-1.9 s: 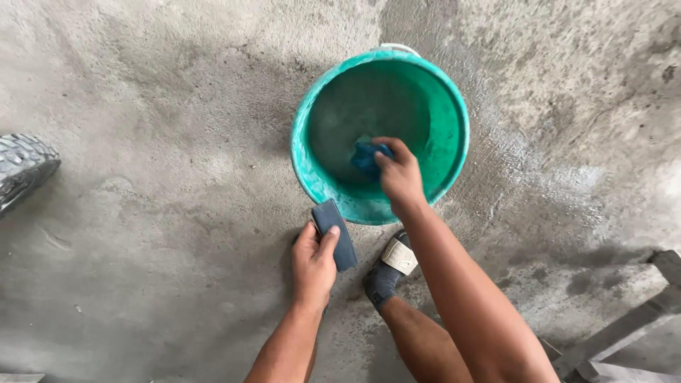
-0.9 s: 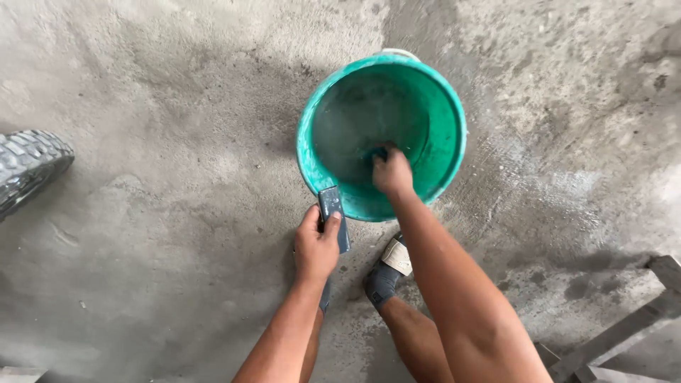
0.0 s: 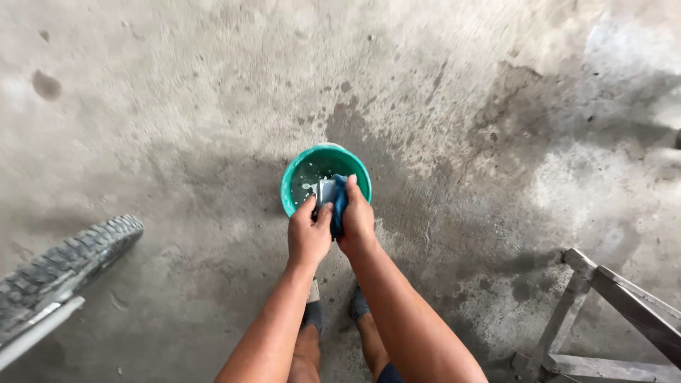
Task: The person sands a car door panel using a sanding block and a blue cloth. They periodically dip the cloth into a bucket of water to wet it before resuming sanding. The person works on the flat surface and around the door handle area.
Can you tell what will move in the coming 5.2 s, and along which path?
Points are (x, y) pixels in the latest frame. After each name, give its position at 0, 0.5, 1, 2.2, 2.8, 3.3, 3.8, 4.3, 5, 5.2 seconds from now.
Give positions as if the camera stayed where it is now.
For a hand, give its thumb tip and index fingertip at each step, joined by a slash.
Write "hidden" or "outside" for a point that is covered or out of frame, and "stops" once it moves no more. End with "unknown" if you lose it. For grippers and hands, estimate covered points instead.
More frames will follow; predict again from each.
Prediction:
dark sanding block: (326, 200) (533, 295) outside outside outside outside outside outside outside outside
blue cloth: (339, 202) (539, 280) outside outside outside outside outside outside outside outside
left hand: (331, 205)/(324, 213) (539, 304)/(527, 295) outside outside outside outside outside outside outside outside
right hand: (352, 180)/(337, 184) (552, 268)/(550, 251) outside outside outside outside outside outside outside outside

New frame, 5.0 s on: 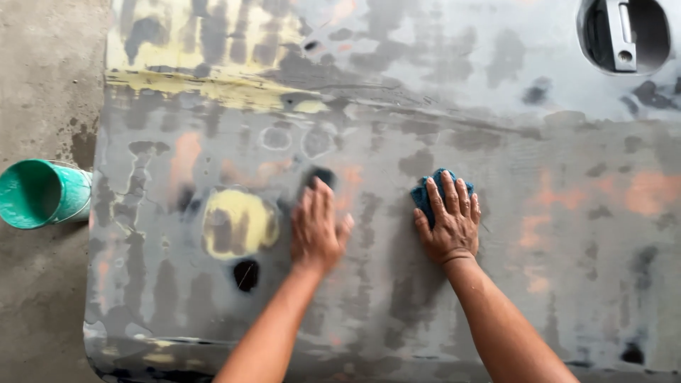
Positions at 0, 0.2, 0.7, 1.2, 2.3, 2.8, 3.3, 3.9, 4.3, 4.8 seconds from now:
dark sanding block: (319, 186) (368, 163) (396, 153) (422, 157) (361, 212) (298, 224) (441, 244) (394, 207) (435, 229) (431, 280)
blue cloth: (441, 194) (443, 194) (448, 197) (451, 194) (453, 178) (313, 175) (488, 192) stops
left hand: (350, 219)/(325, 188) (396, 204)/(374, 163) (415, 195)/(399, 155) (434, 195)/(416, 153) (383, 256)/(362, 217) (329, 261)/(301, 230) (435, 292)/(437, 245) (396, 255)/(394, 210) (432, 288)/(434, 241) (419, 339)/(428, 290)
right hand: (418, 212)/(431, 180) (420, 213)/(434, 182) (424, 211)/(440, 180) (424, 211)/(441, 178) (423, 190)/(442, 161) (309, 206)/(295, 180) (465, 204)/(485, 178) stops

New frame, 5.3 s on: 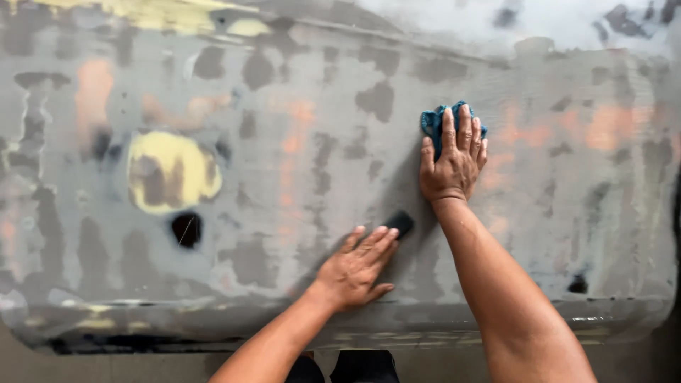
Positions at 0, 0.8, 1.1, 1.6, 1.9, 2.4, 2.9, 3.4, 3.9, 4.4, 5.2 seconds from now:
dark sanding block: (394, 229) (258, 242) (346, 282) (367, 298) (277, 264) (270, 232) (240, 291) (281, 300) (348, 313) (413, 295) (303, 210)
blue cloth: (450, 127) (465, 222) (459, 230) (459, 230) (459, 229) (455, 230) (460, 230) (459, 229) (460, 230) (461, 228) (452, 235)
left hand: (387, 287)/(387, 240) (308, 267)/(270, 239) (365, 333)/(348, 290) (382, 351)/(368, 305) (324, 295)/(290, 264) (320, 256)/(283, 232) (290, 311)/(251, 289) (317, 334)/(291, 306) (368, 358)/(356, 325) (412, 344)/(407, 298) (352, 233)/(314, 210)
right hand: (426, 141)/(448, 109) (438, 235)/(462, 206) (431, 248)/(452, 215) (431, 247)/(453, 214) (431, 246)/(453, 215) (429, 247)/(451, 215) (431, 246)/(453, 214) (431, 245)/(451, 215) (432, 246)/(454, 215) (432, 245)/(454, 214) (427, 257)/(437, 225)

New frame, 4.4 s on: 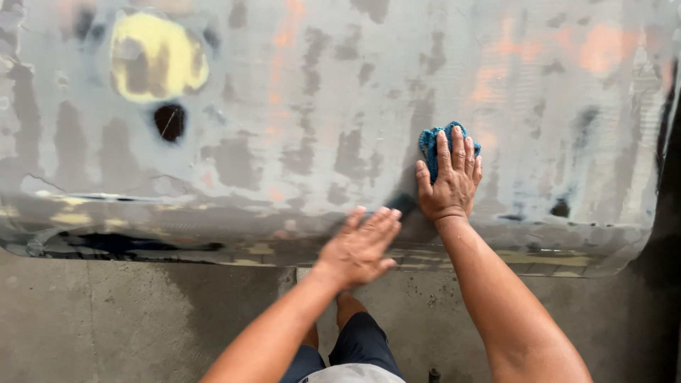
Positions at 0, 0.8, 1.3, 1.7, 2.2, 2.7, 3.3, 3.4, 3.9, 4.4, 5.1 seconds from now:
dark sanding block: (396, 210) (288, 109) (342, 112) (369, 123) (513, 176) (515, 200) (472, 212) (393, 200) (452, 218) (473, 238) (399, 223)
blue cloth: (447, 146) (437, 153) (578, 42) (440, 124) (565, 167) (573, 175) stops
left hand: (392, 257)/(389, 213) (337, 140)/(300, 114) (384, 141)/(342, 121) (406, 160)/(377, 131) (510, 222)/(509, 181) (515, 251)/(512, 209) (483, 259)/(473, 220) (420, 235)/(399, 205) (466, 264)/(458, 230) (480, 283)/(480, 249) (434, 253)/(410, 226)
right hand: (418, 164)/(440, 133) (412, 175)/(423, 141) (551, 53)/(575, 21) (435, 161)/(424, 128) (555, 188)/(568, 158) (543, 188)/(564, 161) stops

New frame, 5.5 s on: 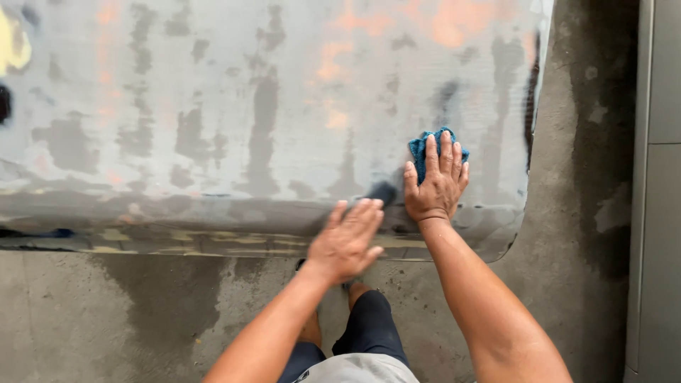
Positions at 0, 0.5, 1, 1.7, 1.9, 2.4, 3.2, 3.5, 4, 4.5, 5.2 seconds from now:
dark sanding block: (378, 199) (392, 168) (420, 129) (325, 20) (432, 76) (434, 39) outside (403, 37) (420, 117) (414, 120) (210, 123)
blue cloth: (436, 152) (436, 153) (480, 75) (479, 53) (481, 51) (480, 52) (480, 53) (480, 53) (480, 54) (483, 49) (374, 4)
left hand: (381, 249)/(376, 207) (400, 223)/(393, 181) (428, 189)/(424, 148) (378, 64)/(347, 28) (438, 133)/(435, 95) (443, 100)/(437, 58) outside (410, 91)/(404, 53) (412, 168)/(417, 129) (406, 174)/(410, 135) (260, 151)/(227, 126)
right hand: (407, 165)/(430, 137) (412, 171)/(428, 141) (454, 93)/(472, 61) (450, 74)/(469, 39) (452, 73)/(471, 38) (450, 74)/(470, 38) (452, 75)/(471, 40) (451, 75)/(471, 39) (453, 75)/(473, 40) (454, 72)/(474, 36) (340, 43)/outside

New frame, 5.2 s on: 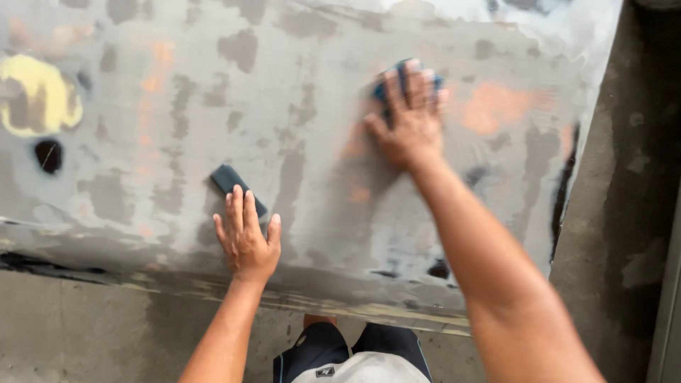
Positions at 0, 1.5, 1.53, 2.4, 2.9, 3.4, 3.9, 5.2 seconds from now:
dark sanding block: (235, 188) (463, 275) (472, 280) (491, 235) (539, 148) (551, 34) outside (572, 56)
blue cloth: (406, 86) (506, 298) (511, 300) (533, 238) (574, 115) outside outside outside
left hand: (280, 217)/(251, 191) (487, 324)/(474, 285) (494, 327)/(480, 288) (532, 274)/(504, 240) (592, 175)/(549, 150) (614, 52)/(564, 30) outside (628, 11)/(583, 41)
right hand: (369, 119)/(391, 71) (506, 327)/(493, 304) (511, 327)/(497, 304) (543, 267)/(517, 242) (583, 138)/(552, 125) (583, 37)/(554, 13) outside outside

